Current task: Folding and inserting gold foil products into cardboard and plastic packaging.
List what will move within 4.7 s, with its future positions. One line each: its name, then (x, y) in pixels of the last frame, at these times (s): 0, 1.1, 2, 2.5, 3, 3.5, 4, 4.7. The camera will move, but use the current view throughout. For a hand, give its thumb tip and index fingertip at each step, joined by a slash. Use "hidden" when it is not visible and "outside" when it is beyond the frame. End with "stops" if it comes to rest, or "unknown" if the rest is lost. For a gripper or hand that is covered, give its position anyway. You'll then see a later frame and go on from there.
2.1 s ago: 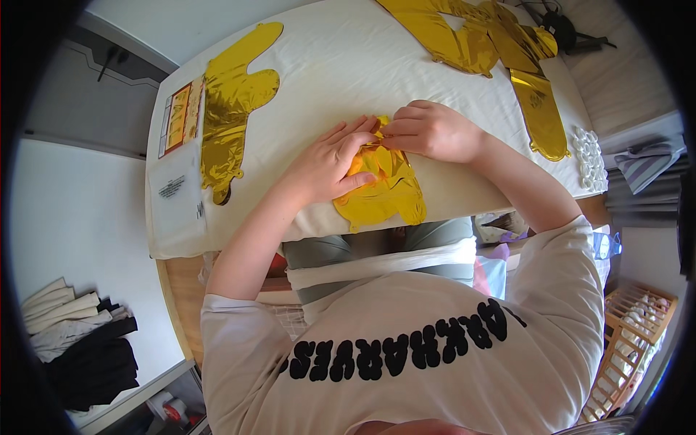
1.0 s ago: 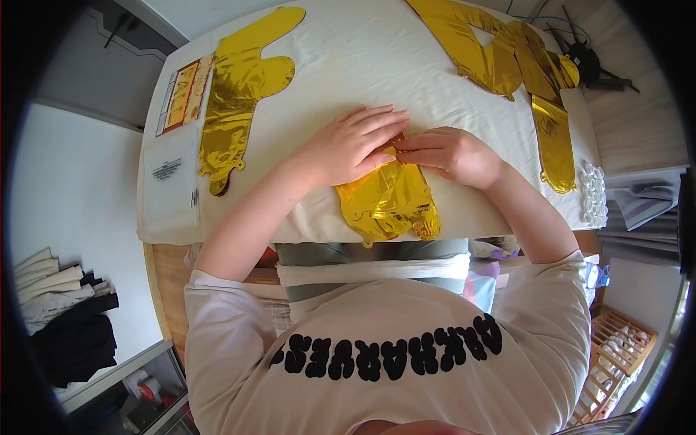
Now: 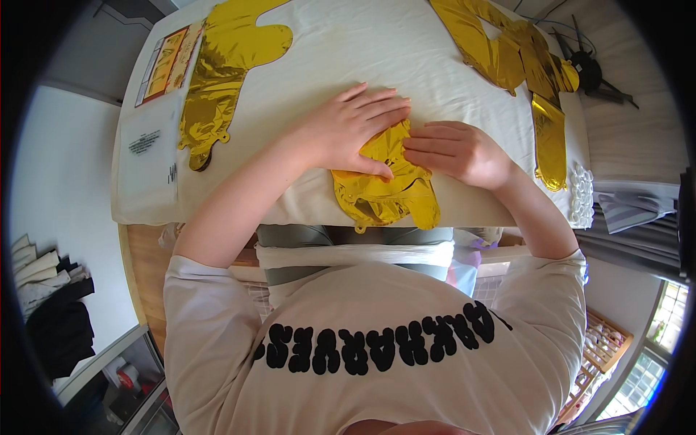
folded gold foil balloon: (385, 178) (378, 161) (387, 167) (388, 172) stops
right hand: (430, 164)/(414, 151) (421, 159)/(415, 147) (388, 145)/(389, 112) (406, 151)/(420, 139) (423, 200)/(423, 186) (415, 202)/(421, 206) (430, 216)/(435, 224) (430, 203)/(415, 190)

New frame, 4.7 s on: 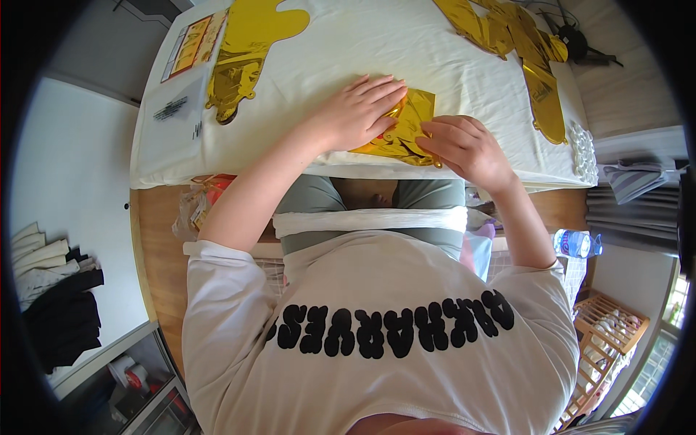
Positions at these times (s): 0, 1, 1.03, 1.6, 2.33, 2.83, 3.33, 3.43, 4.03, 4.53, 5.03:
folded gold foil balloon: (400, 127) (395, 129) (395, 129) (392, 121) (391, 130) (390, 145) (394, 100) (393, 102) (394, 105) (396, 105) (389, 106)
left hand: (391, 120)/(402, 87) (385, 114)/(401, 87) (385, 113)/(400, 85) (395, 168)/(395, 128) (382, 166)/(388, 142) (373, 164)/(375, 151) (397, 95)/(403, 61) (396, 104)/(405, 71) (403, 123)/(411, 83) (404, 134)/(414, 85) (400, 143)/(424, 121)
right hand: (439, 150)/(424, 133) (401, 105)/(398, 95) (400, 105)/(398, 94) (400, 104)/(399, 86) (423, 151)/(413, 126) (416, 165)/(415, 145) (406, 92)/(413, 69) (406, 93)/(418, 67) (429, 126)/(419, 99) (432, 130)/(415, 67) (434, 135)/(418, 59)

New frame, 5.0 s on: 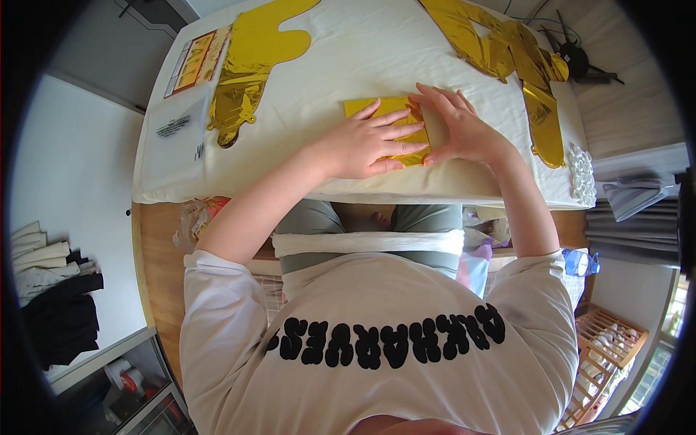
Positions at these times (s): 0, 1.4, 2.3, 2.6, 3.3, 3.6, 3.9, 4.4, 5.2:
left hand: (398, 170)/(422, 148) (397, 133)/(413, 114) unknown
right hand: (432, 161)/(418, 84) (396, 194)/(387, 175) (394, 180)/(388, 164) (393, 182)/(386, 168) (374, 186)/(383, 164) (358, 189)/(385, 163) (357, 189)/(385, 167) (420, 170)/(419, 155) (420, 151)/(419, 150)

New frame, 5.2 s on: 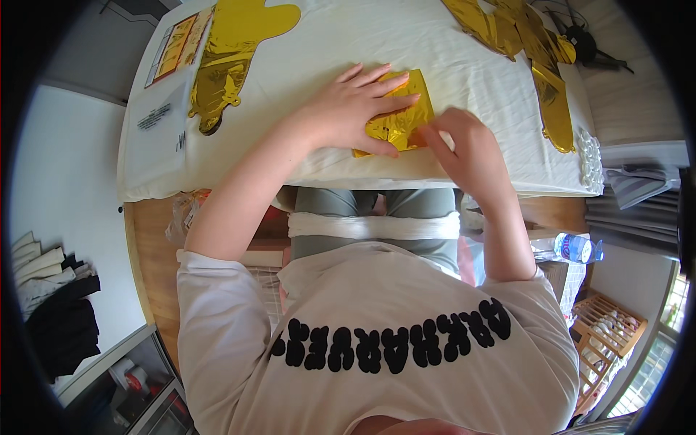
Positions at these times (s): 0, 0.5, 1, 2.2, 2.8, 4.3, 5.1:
left hand: (393, 154)/(413, 98) (393, 151)/(407, 84) unknown
right hand: (427, 131)/(426, 130) (363, 96)/(385, 49) (364, 98)/(382, 57) (360, 146)/(370, 75) (358, 151)/(370, 74) (366, 153)/(372, 74) unknown

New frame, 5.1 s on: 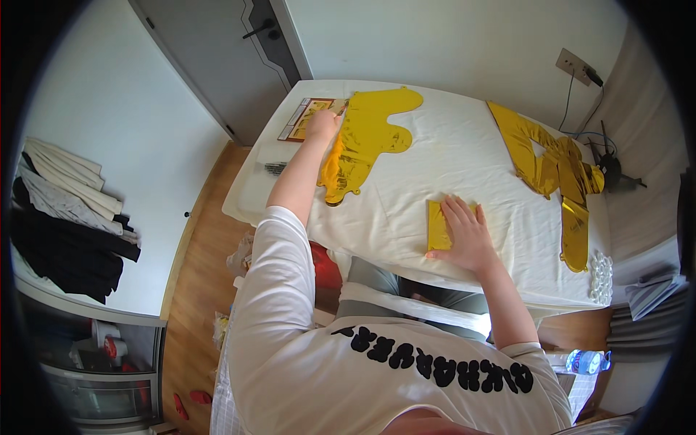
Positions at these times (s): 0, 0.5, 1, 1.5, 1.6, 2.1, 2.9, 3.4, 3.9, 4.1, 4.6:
printed cardboard card with gray back: (312, 120) (313, 116) (338, 143) (389, 206) (392, 209) (391, 212) (391, 223) stops
left hand: (337, 117)/(332, 124) (306, 89)/(306, 90) (303, 120)/(308, 115) (352, 185)/(357, 182) (358, 185)/(361, 183) (360, 194)/(361, 198) (306, 265)/(309, 262) (312, 257)/(308, 256) (313, 257)/(309, 251) (315, 253)/(309, 252) (393, 306)/(387, 308)

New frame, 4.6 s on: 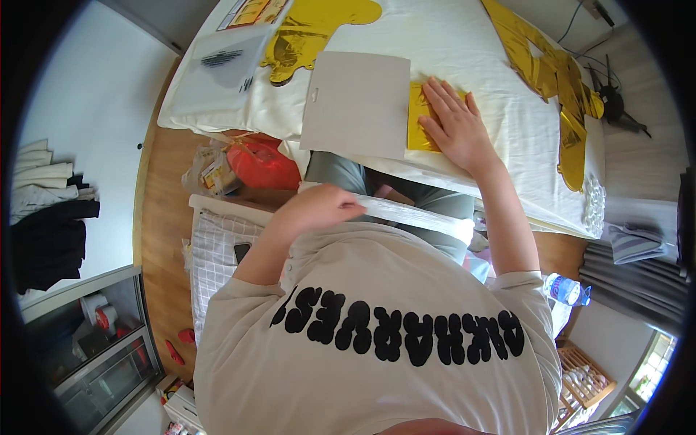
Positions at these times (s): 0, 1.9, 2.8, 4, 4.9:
folded gold foil balloon: (438, 119) (477, 138) (456, 109) (477, 136) (473, 135)
printed cardboard card with gray back: (357, 104) (467, 133) (472, 123) stops
left hand: (362, 205)/(355, 207) (430, 147)/(431, 126) (580, 184)/(580, 177) (434, 159)/(435, 149) (446, 155)/(460, 98)
right hand: (424, 120)/(429, 87) (452, 138)/(470, 104) (434, 120)/(452, 95) (457, 130)/(473, 97) (449, 132)/(466, 99)

